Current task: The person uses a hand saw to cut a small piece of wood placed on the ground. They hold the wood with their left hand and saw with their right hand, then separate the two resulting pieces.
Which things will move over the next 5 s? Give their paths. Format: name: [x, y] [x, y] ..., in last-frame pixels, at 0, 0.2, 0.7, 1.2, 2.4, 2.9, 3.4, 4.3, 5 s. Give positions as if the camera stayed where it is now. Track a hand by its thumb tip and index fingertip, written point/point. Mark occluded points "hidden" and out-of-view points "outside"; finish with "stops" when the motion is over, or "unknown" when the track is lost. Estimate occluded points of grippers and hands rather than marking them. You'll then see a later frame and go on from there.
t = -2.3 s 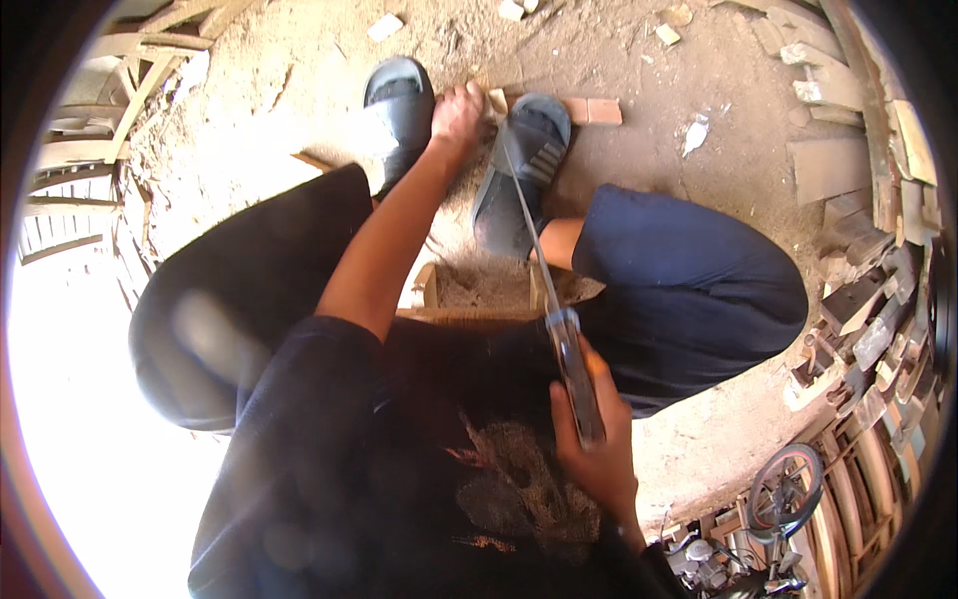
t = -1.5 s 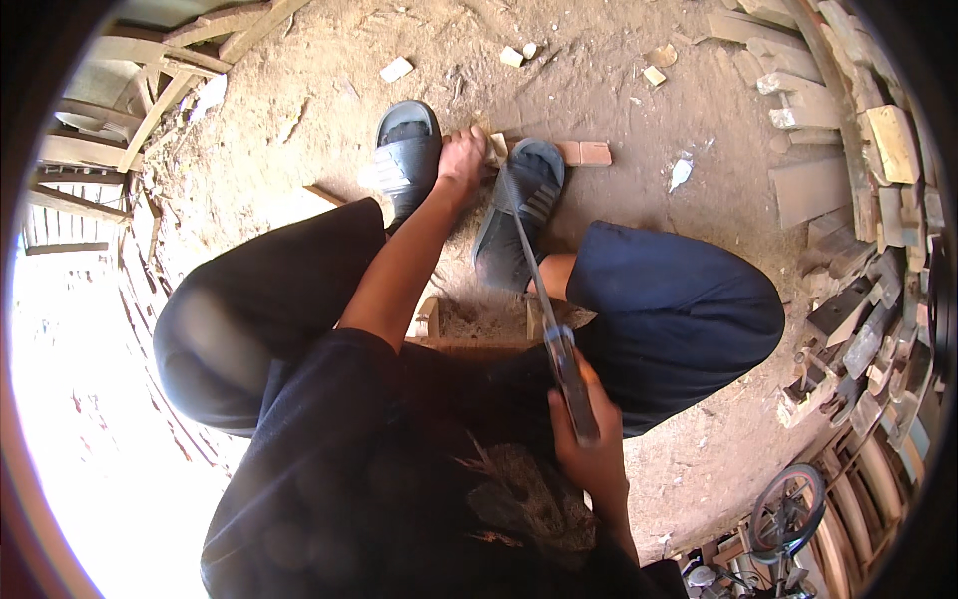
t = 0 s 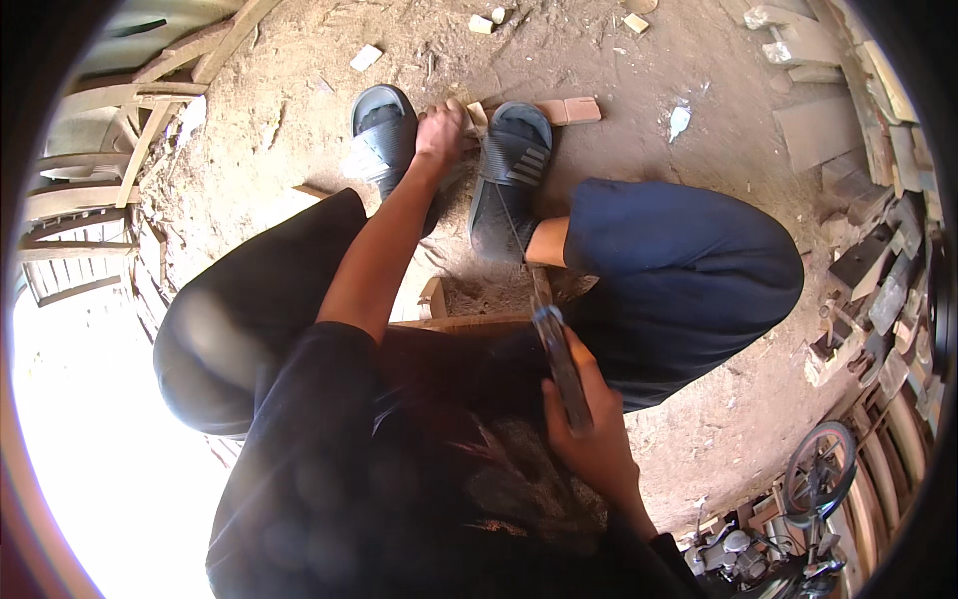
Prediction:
hand saw with wooden handle: [539, 291] [526, 242] [540, 288] [522, 242] [542, 291] [527, 256] [533, 259] [550, 282] [539, 261]
left hand: [454, 134]/[449, 112] [460, 130]/[455, 105] [462, 129]/[450, 106] [464, 125]/[458, 105] [469, 129]/[450, 103] [476, 135]/[453, 104] [480, 134]/[456, 102] [478, 123]/[458, 100] [476, 126]/[456, 102]
right hand: [543, 371]/[556, 320] [547, 343]/[555, 294] [552, 366]/[564, 307] [538, 348]/[553, 293] [545, 368]/[565, 310] [537, 350]/[553, 289] [553, 352]/[558, 296] [569, 365]/[573, 304] [562, 355]/[567, 291]

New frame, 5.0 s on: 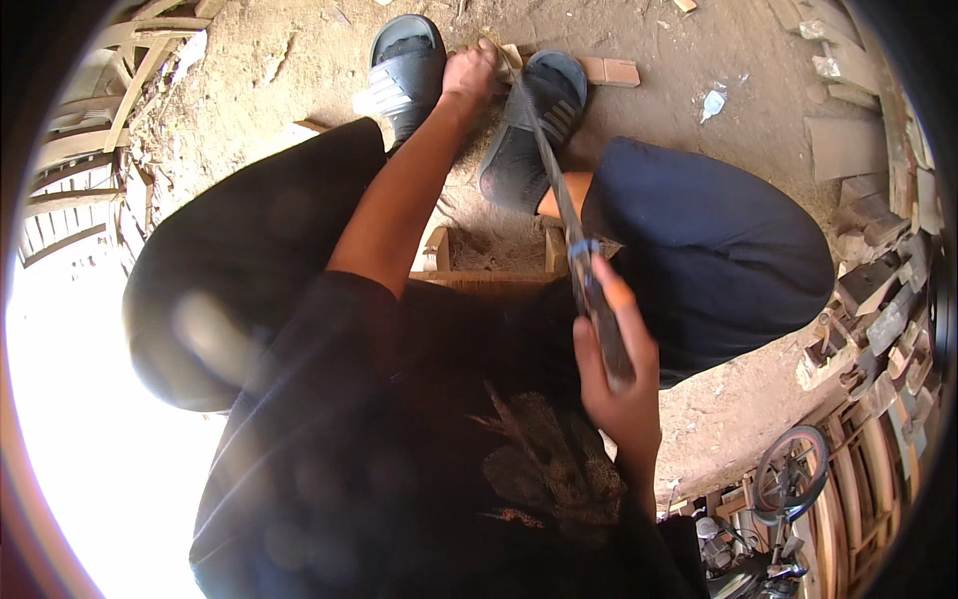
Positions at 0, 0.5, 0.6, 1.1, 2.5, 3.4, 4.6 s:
hand saw with wooden handle: [575, 232] [590, 269] [582, 256] [575, 248] [593, 257] [607, 244] [591, 246]
left hand: [498, 80]/[479, 53] [494, 79]/[482, 54] [495, 75]/[482, 55] [498, 87]/[477, 56] [486, 84]/[478, 58] [473, 83]/[481, 72] [485, 79]/[475, 57]
right hand: [589, 337]/[602, 268] [595, 352]/[616, 291] [593, 338]/[610, 273] [582, 348]/[600, 281] [591, 352]/[615, 286] [610, 352]/[630, 284] [604, 350]/[621, 280]

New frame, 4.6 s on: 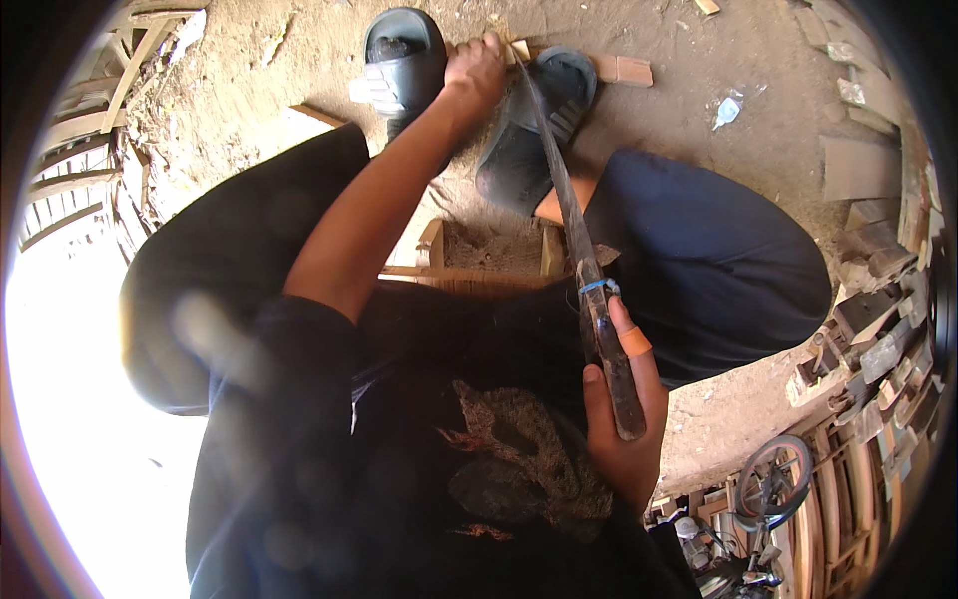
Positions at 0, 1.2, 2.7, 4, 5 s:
hand saw with wooden handle: [588, 264] [569, 241] [576, 290] [597, 300] [576, 303]
right hand: [592, 372]/[616, 302] [569, 339]/[598, 288] [570, 376]/[590, 327] [587, 399]/[622, 346] [563, 392]/[602, 342]

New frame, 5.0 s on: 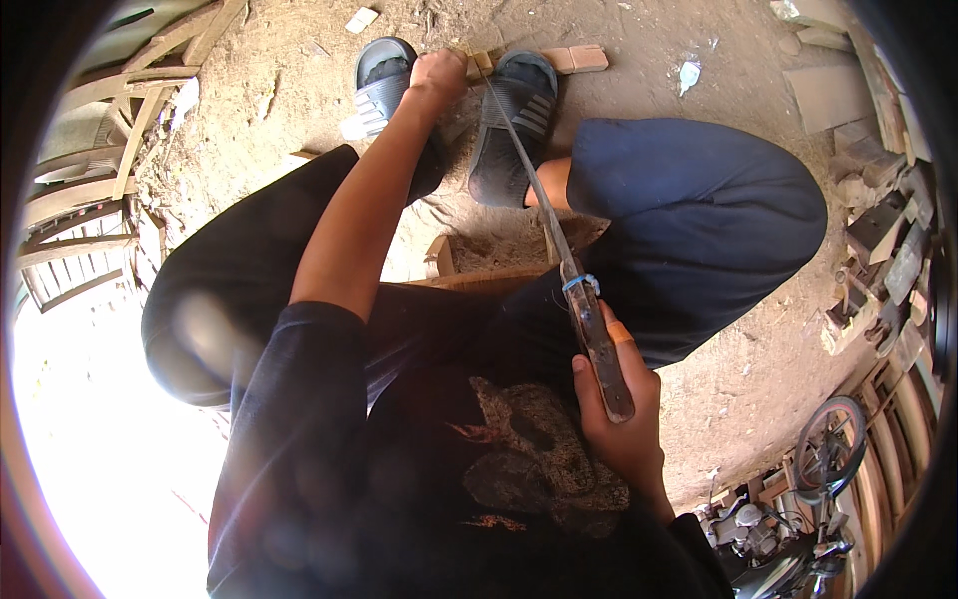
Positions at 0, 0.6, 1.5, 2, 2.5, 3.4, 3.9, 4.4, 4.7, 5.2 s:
hand saw with wooden handle: [567, 262] [565, 260] [559, 247] [552, 199] [566, 261] [558, 223] [567, 224] [559, 225] [574, 249] [594, 272]
left hand: [456, 77]/[455, 71] [456, 76]/[455, 69] [454, 75]/[453, 69] [457, 75]/[456, 70] [452, 76]/[450, 68] [457, 83]/[454, 56] [462, 89]/[461, 71] [471, 97]/[461, 72] [472, 92]/[459, 71] [463, 85]/[457, 68]
right hand: [574, 355]/[601, 295] [567, 335]/[585, 278] [565, 329]/[583, 270] [571, 305]/[586, 249] [572, 343]/[591, 282] [575, 315]/[593, 261] [586, 326]/[604, 265] [577, 324]/[597, 262] [594, 351]/[616, 282] [614, 380]/[635, 317]

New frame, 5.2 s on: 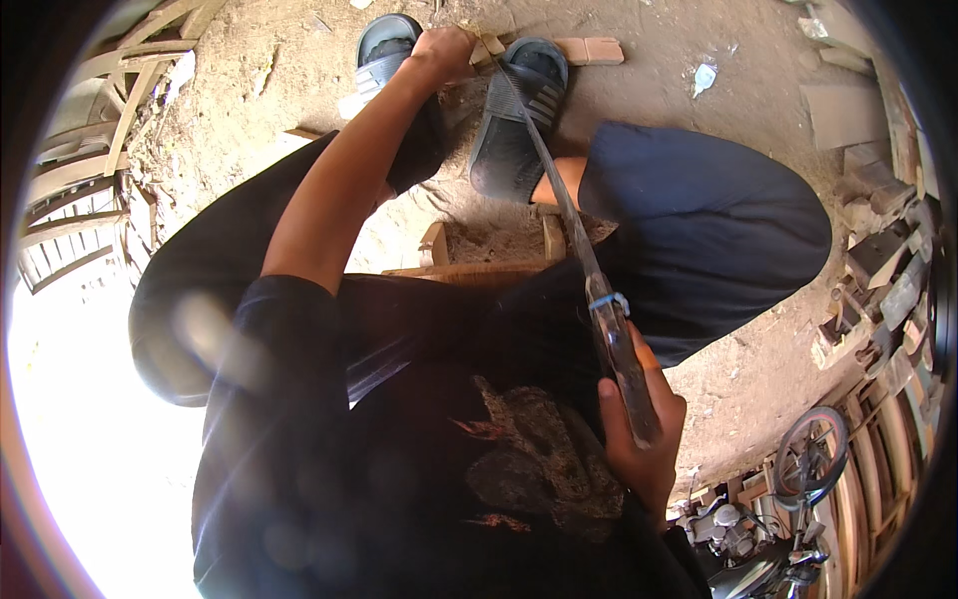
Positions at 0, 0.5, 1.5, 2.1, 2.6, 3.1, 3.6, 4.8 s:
hand saw with wooden handle: [596, 279] [580, 246] [558, 227] [556, 187] [571, 251] [575, 217] [563, 202] [552, 190]
small pale wood block: [485, 45] [483, 47] [483, 52] [487, 46] [477, 47] [484, 52] [481, 48] [506, 43]
right hand: [609, 390]/[634, 328] [599, 344]/[616, 288] [574, 333]/[595, 273] [570, 305]/[592, 245] [583, 330]/[599, 276] [590, 322]/[612, 262] [579, 306]/[599, 245] [569, 293]/[579, 246]

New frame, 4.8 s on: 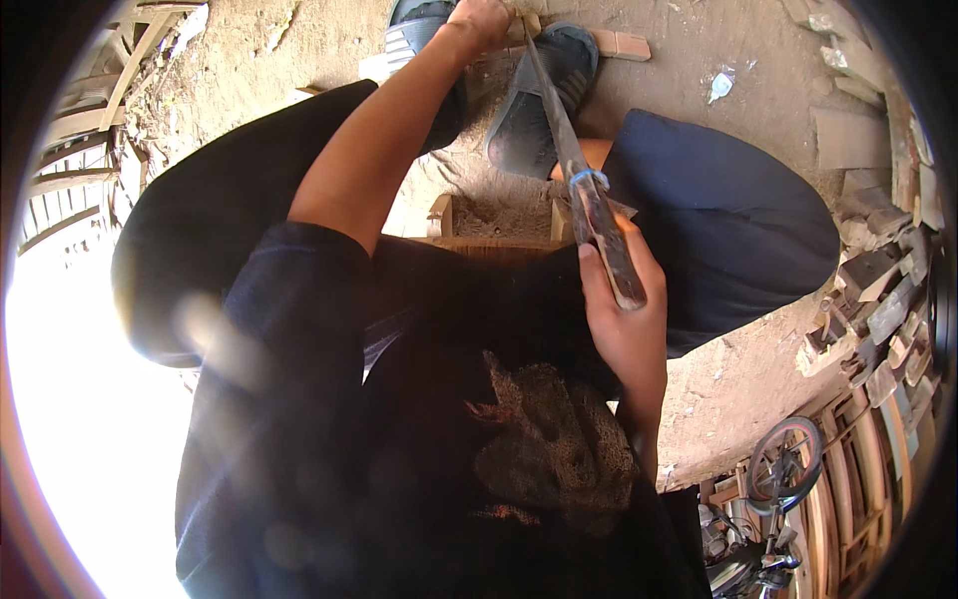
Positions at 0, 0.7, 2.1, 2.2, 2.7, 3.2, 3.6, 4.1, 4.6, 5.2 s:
hand saw with wooden handle: [576, 165] [575, 181] [585, 236] [573, 217] [574, 218] [570, 187] [568, 184] [590, 238] [578, 184] [587, 231]
small pale wood block: [522, 24] [498, 17] [502, 25] stops
left hand: [496, 41]/[493, 31] [490, 34]/[479, 17] stops
right hand: [587, 268]/[598, 223] [569, 278]/[593, 223] [583, 322]/[613, 263] [571, 300]/[596, 239] [578, 307]/[603, 254] [566, 303]/[589, 245] [567, 287]/[590, 230] [586, 325]/[617, 273] [588, 278]/[596, 232] [590, 322]/[613, 269]

